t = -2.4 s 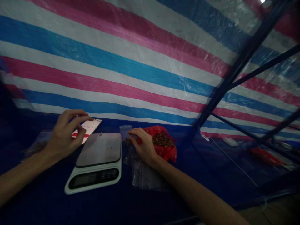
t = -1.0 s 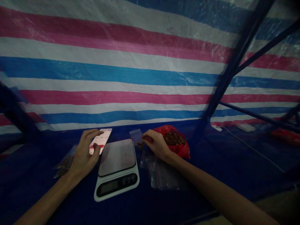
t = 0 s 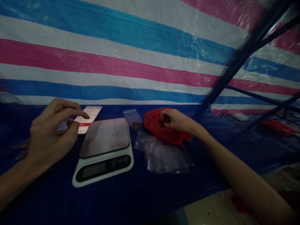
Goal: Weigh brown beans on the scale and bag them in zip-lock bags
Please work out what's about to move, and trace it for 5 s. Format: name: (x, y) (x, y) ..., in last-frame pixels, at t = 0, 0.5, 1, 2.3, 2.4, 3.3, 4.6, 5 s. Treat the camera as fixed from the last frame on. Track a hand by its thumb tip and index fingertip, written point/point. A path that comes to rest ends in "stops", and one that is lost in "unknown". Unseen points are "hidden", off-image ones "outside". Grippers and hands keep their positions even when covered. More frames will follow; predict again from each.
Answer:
left hand: (78, 117)/(88, 117) (82, 119)/(91, 121) (82, 119)/(91, 122) (84, 123)/(94, 126) (84, 123)/(94, 126) (87, 122)/(96, 126) (79, 119)/(88, 122) (83, 120)/(92, 125)
right hand: (166, 124)/(164, 122) (171, 126)/(166, 125) (170, 116)/(168, 117) (132, 124)/(127, 120) (132, 120)/(128, 116) (136, 119)/(136, 118) (167, 125)/(164, 122) (169, 118)/(167, 120)

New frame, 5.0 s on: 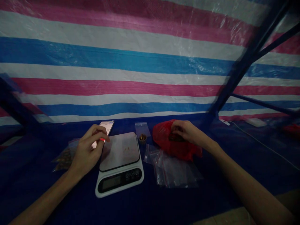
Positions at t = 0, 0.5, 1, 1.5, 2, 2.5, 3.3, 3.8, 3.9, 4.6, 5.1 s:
clear zip-lock bag: (170, 169) (170, 169) (170, 169) (167, 165) (159, 145) (159, 142) (137, 142) (139, 153) (145, 150) (140, 155) (130, 136)
left hand: (102, 139)/(109, 142) (102, 138)/(109, 134) (105, 135)/(103, 124) (111, 140)/(111, 126) (110, 144)/(115, 130) (113, 145)/(119, 133) (139, 148)/(145, 127) (138, 147)/(147, 136) (139, 147)/(148, 137) (138, 151)/(149, 137) (144, 154)/(154, 146)
right hand: (175, 131)/(173, 132) (168, 143)/(166, 142) (161, 148)/(161, 155) (160, 155)/(162, 155) (165, 139)/(163, 138) (168, 131)/(164, 131) (150, 142)/(145, 139) (144, 156)/(142, 157) (149, 150)/(145, 150) (147, 166)/(137, 162) (141, 170)/(137, 167)

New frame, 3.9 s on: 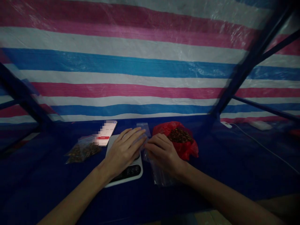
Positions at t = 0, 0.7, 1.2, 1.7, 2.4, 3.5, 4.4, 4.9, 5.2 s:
clear zip-lock bag: (144, 149) (139, 153) (131, 136) (131, 135) (121, 136) (149, 142) (163, 167) stops
left hand: (138, 146)/(147, 138) (138, 149)/(148, 138) (143, 153)/(152, 146) (145, 150)/(149, 144) (125, 135)/(125, 129) (134, 124)/(143, 120) (120, 137)/(124, 139) (92, 127)/(92, 139) (87, 124)/(90, 133)
right hand: (147, 149)/(143, 149) (144, 163)/(136, 159) (140, 166)/(136, 163) (141, 166)/(138, 164) (157, 135)/(147, 129) (153, 138)/(150, 121) (158, 139)/(158, 143) (155, 136)/(150, 134) (152, 139)/(150, 138)

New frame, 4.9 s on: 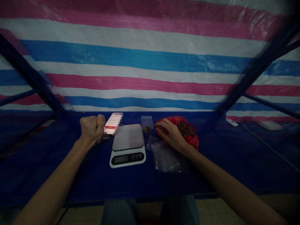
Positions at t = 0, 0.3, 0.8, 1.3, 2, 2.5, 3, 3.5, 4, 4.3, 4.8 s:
small clear cup of beans: (147, 131) (147, 131) (147, 131) (147, 131) (147, 131) (147, 131) (147, 131) (147, 131) (147, 131) (147, 131) (145, 122)
clear zip-lock bag: (164, 155) (164, 155) (164, 155) (163, 155) (156, 146) (155, 138) (158, 142) stops
stack of clear zip-lock bags: (171, 160) (171, 160) (171, 160) (171, 160) (171, 160) (171, 160) (190, 182) (178, 162) (179, 160) (178, 164) (178, 164)
left hand: (102, 117)/(102, 128) (98, 114)/(99, 122) (116, 120)/(108, 130) (127, 129)/(120, 136) (139, 140)/(136, 145) (122, 124)/(121, 131) (128, 129)/(127, 135) (128, 127)/(127, 134) (127, 126)/(125, 134) (124, 124)/(124, 132) (121, 121)/(121, 129)
right hand: (158, 128)/(154, 126) (156, 131)/(154, 130) (153, 139)/(154, 140) (159, 150)/(160, 147) (158, 143)/(154, 142) (150, 131)/(149, 128) (194, 194)/(177, 180) (176, 178)/(166, 170) (145, 178)/(137, 162) (146, 144)/(143, 139) (140, 128)/(142, 112)

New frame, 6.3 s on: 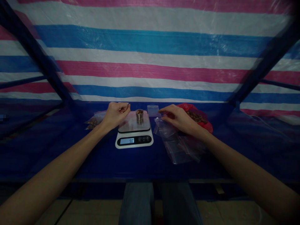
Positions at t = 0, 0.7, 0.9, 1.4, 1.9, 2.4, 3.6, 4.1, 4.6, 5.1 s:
left hand: (130, 106)/(120, 115) (130, 108)/(121, 116) (130, 108)/(120, 116) (124, 106)/(116, 114) (125, 109)/(119, 116) (125, 110)/(120, 116) (124, 108)/(119, 115) (125, 108)/(119, 114) (124, 108)/(118, 114) (122, 105)/(116, 113)
right hand: (162, 117)/(158, 113) (182, 102)/(177, 100) (188, 114)/(186, 113) (189, 113)/(184, 114) (142, 103)/(142, 102) (133, 108)/(134, 106) (152, 116)/(150, 118) (138, 107)/(135, 106) (165, 103)/(161, 102) (163, 121)/(156, 116)

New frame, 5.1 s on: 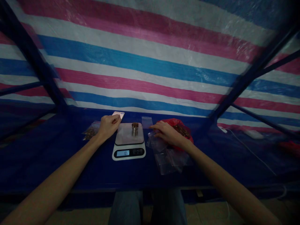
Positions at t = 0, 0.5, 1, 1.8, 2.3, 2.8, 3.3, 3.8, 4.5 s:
small clear cup of beans: (135, 129) (135, 129) (135, 129) (135, 126) (141, 122) (154, 123) (149, 128) stops
clear zip-lock bag: (157, 142) (150, 131) (143, 146) (124, 121) (131, 121) (141, 122) (140, 129) stops
left hand: (120, 118)/(114, 126) (144, 136)/(147, 120) (145, 142)/(154, 133) (126, 118)/(131, 112) (131, 117)/(133, 111) (143, 120)/(144, 117) (143, 125)/(145, 120) (142, 127)/(145, 121) (144, 129)/(147, 124)
right hand: (155, 134)/(149, 129) (157, 128)/(152, 129) (148, 150)/(139, 153) (135, 128)/(136, 121) (137, 125)/(138, 120) (149, 128)/(151, 119) (144, 134)/(150, 124) (145, 133)/(152, 128) (147, 131)/(145, 123)

